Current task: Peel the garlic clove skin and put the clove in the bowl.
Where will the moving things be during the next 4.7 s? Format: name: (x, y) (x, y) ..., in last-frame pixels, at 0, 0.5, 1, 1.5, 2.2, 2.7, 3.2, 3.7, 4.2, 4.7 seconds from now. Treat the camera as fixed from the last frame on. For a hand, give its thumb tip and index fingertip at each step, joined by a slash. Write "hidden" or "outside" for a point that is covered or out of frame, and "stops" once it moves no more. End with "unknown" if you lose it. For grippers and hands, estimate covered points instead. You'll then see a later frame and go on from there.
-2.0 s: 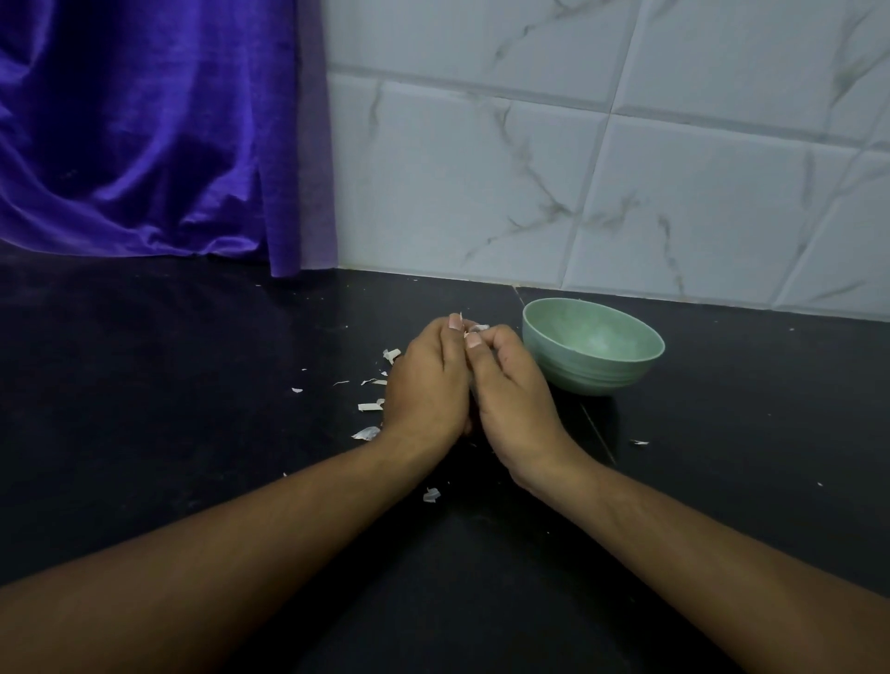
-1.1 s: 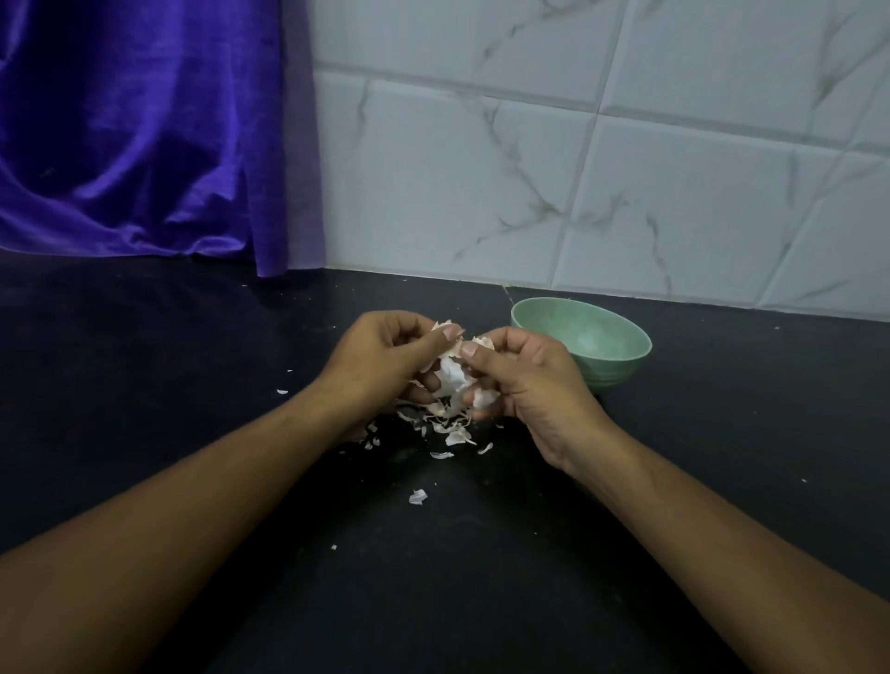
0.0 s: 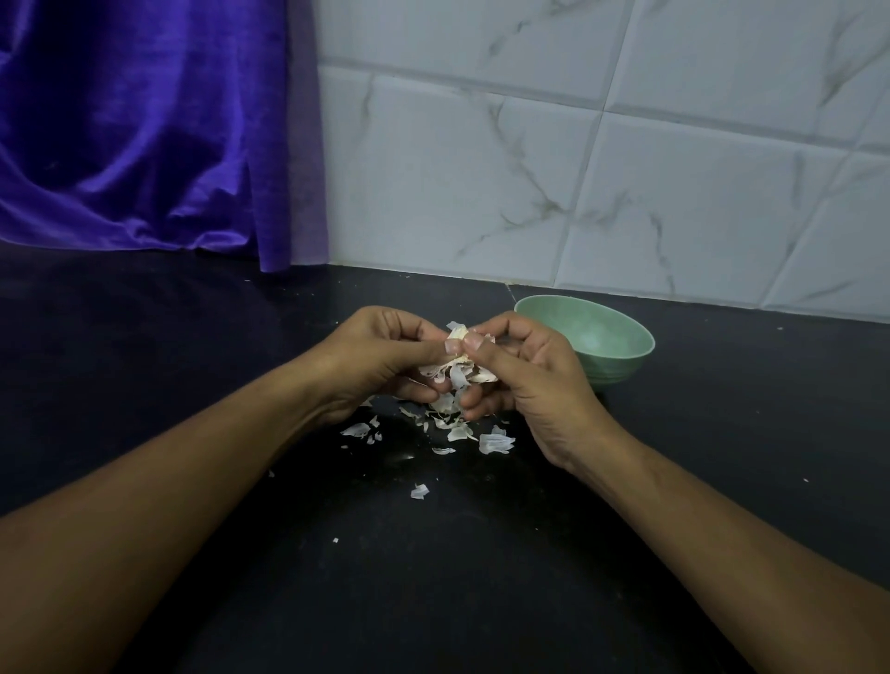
garlic bulb: (459, 350) (463, 341) (458, 346) (459, 349) (470, 349) (459, 354) (421, 354) hidden hidden hidden
small garlic clove: hidden hidden hidden hidden hidden hidden hidden hidden (466, 413) (462, 387)
left hand: (460, 352)/(458, 358) (458, 333)/(469, 345) (455, 358)/(462, 342) (454, 361)/(466, 316) (443, 354)/(464, 342) (445, 376)/(468, 341) (423, 360)/(428, 342) (426, 346)/(428, 349) (453, 416)/(453, 400) (441, 376)/(459, 370)
right hand: (466, 342)/(467, 348) (460, 353)/(470, 336) (466, 362)/(471, 352) (460, 354)/(458, 348) (466, 355)/(467, 356) (464, 364)/(473, 361) (468, 374)/(468, 367) (477, 407)/(481, 392) (477, 423)/(474, 415) (480, 399)/(470, 382)

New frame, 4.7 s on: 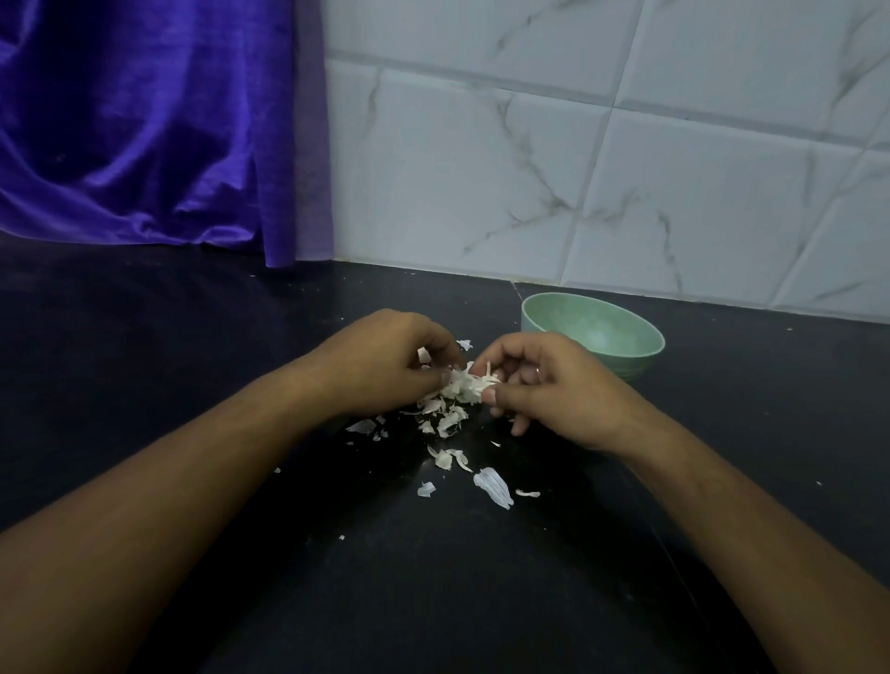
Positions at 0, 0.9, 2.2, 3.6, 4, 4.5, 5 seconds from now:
small garlic clove: (469, 385) (469, 361) (462, 340) (471, 353) (464, 343) stops
left hand: (448, 373)/(466, 367) (475, 366)/(462, 371) (461, 349)/(451, 351) (466, 351)/(455, 361) (459, 332)/(457, 343) (463, 347)/(458, 350) (473, 353)/(466, 350)
right hand: (486, 396)/(477, 380) (467, 377)/(475, 365) (478, 360)/(482, 358) (476, 362)/(470, 356) (475, 365)/(475, 350) (482, 351)/(477, 350) (479, 353)/(481, 347)

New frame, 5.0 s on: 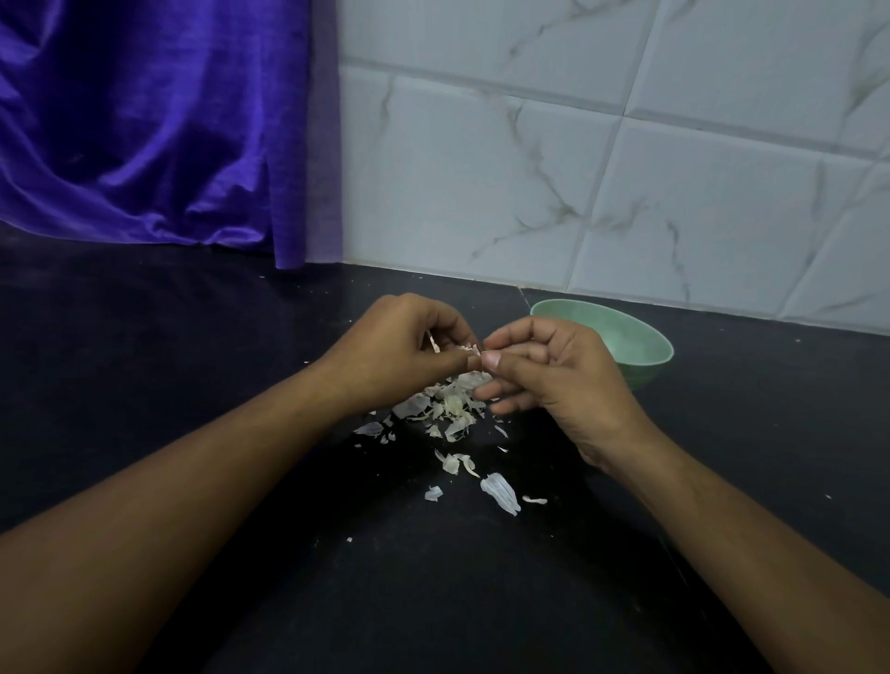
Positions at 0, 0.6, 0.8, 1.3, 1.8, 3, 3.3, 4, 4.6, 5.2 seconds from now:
green bowl: (606, 339) (606, 339) (606, 339) (606, 339) (606, 339) (606, 339) (606, 339) (606, 339) (617, 350) (580, 345)
small garlic clove: (476, 352) (488, 342) (485, 342) (536, 300) (547, 291) (497, 340) (497, 342) (605, 286) hidden hidden
left hand: (482, 358)/(475, 354) (484, 345)/(475, 351) (483, 347)/(473, 357) (475, 342)/(475, 354) (481, 346)/(475, 360) (494, 353)/(487, 358) (496, 350)/(488, 358) (483, 340)/(477, 347) (485, 340)/(478, 347) (478, 338)/(478, 344)
right hand: (487, 358)/(490, 352) (496, 354)/(504, 329) (491, 351)/(493, 343) (545, 301)/(545, 299) (558, 294)/(561, 301) (502, 347)/(505, 318) (504, 343)/(501, 332) (608, 291)/(609, 283) (657, 295)/(633, 294) (617, 299)/(597, 303)

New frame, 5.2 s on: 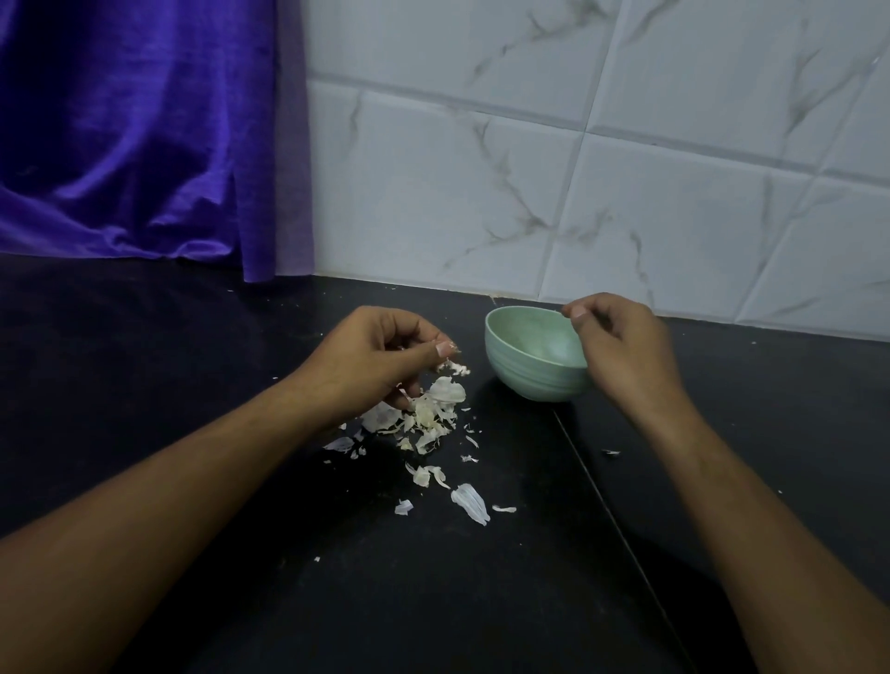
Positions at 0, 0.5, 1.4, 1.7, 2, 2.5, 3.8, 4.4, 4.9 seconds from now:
green bowl: (545, 354) (547, 336) stops
small garlic clove: hidden (448, 359) (467, 344) (461, 356) (463, 348) (464, 357) stops
left hand: (446, 350)/(447, 356) (447, 343)/(451, 343) (443, 350)/(436, 364) (458, 353)/(448, 364) (450, 348)/(447, 363) (458, 363)/(464, 347) (458, 327)/(450, 330) (470, 355)/(449, 363) (462, 366)/(453, 379)
right hand: (581, 308)/(562, 313) (445, 378)/(452, 352) (479, 349)/(467, 339) (467, 362)/(467, 352) (468, 357)/(462, 347) (476, 359)/(465, 361) (466, 359)/(472, 343) (472, 358)/(469, 363) (473, 362)/(471, 368)

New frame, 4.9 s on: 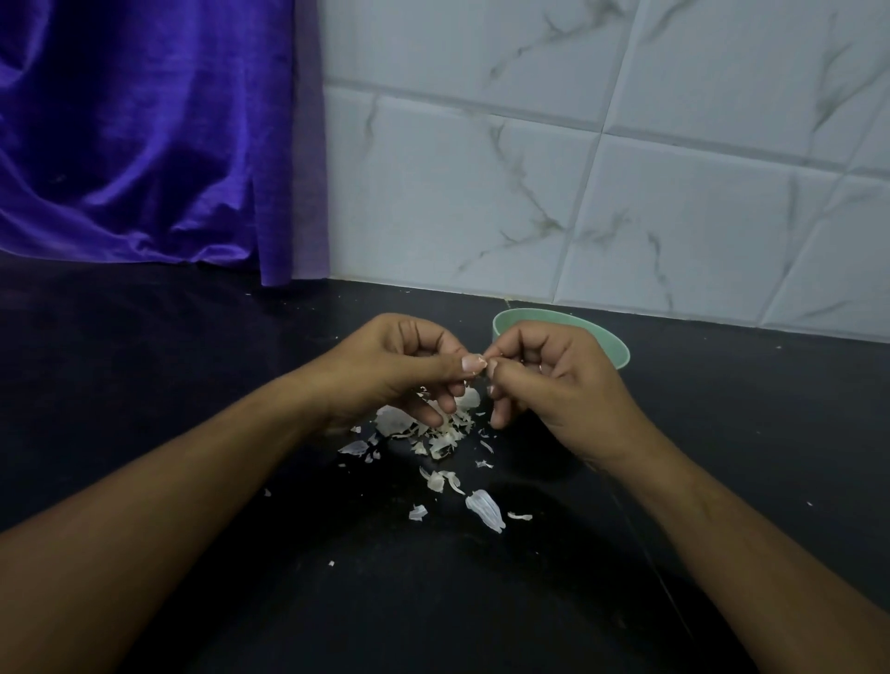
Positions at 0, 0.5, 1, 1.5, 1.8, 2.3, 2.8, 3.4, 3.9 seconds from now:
small garlic clove: (485, 363) (495, 353) (468, 359) (463, 324) (475, 337) (480, 358) (475, 355) (514, 313) (501, 322)
left hand: (477, 370)/(468, 384) (489, 353)/(498, 337) (454, 311)/(454, 314) (459, 335)/(466, 321) (470, 343)/(464, 340) (471, 357)/(475, 346) (479, 363)/(481, 319) (453, 339)/(469, 356) (473, 335)/(461, 360)
right hand: (488, 366)/(486, 373) (489, 358)/(486, 367) (479, 360)/(470, 364) (476, 361)/(492, 384) (487, 358)/(493, 325) (483, 362)/(490, 354) (487, 362)/(478, 353) (517, 331)/(524, 320) (509, 330)/(504, 326)

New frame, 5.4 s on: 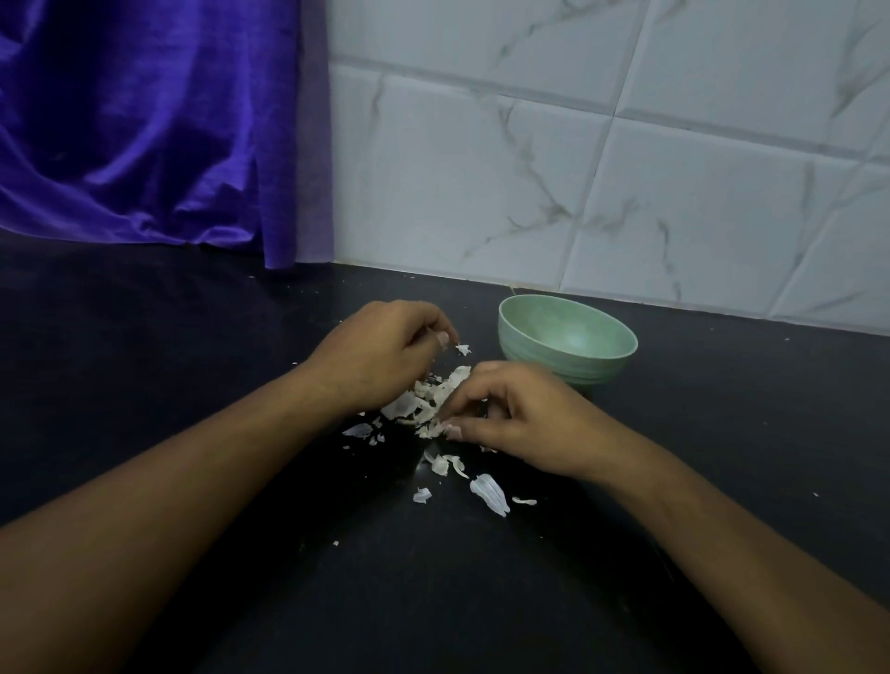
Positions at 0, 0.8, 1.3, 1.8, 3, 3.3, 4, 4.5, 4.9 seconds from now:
white garlic clove: hidden (467, 393) (484, 381) (471, 345) (479, 326) (492, 320) (486, 333) (487, 334) (489, 322)
left hand: (446, 332)/(457, 343) (446, 371)/(450, 380) (463, 357)/(451, 350) (467, 348)/(462, 336) (478, 335)/(477, 309) (452, 329)/(479, 335) (478, 324)/(477, 340) (473, 335)/(470, 350) (477, 325)/(471, 344)
right hand: (446, 434)/(442, 422) (465, 398)/(476, 408) (468, 390)/(475, 399) (472, 356)/(479, 350) (486, 328)/(487, 323) (498, 326)/(503, 315) (490, 336)/(490, 323) (486, 343)/(484, 334) (495, 327)/(486, 316)

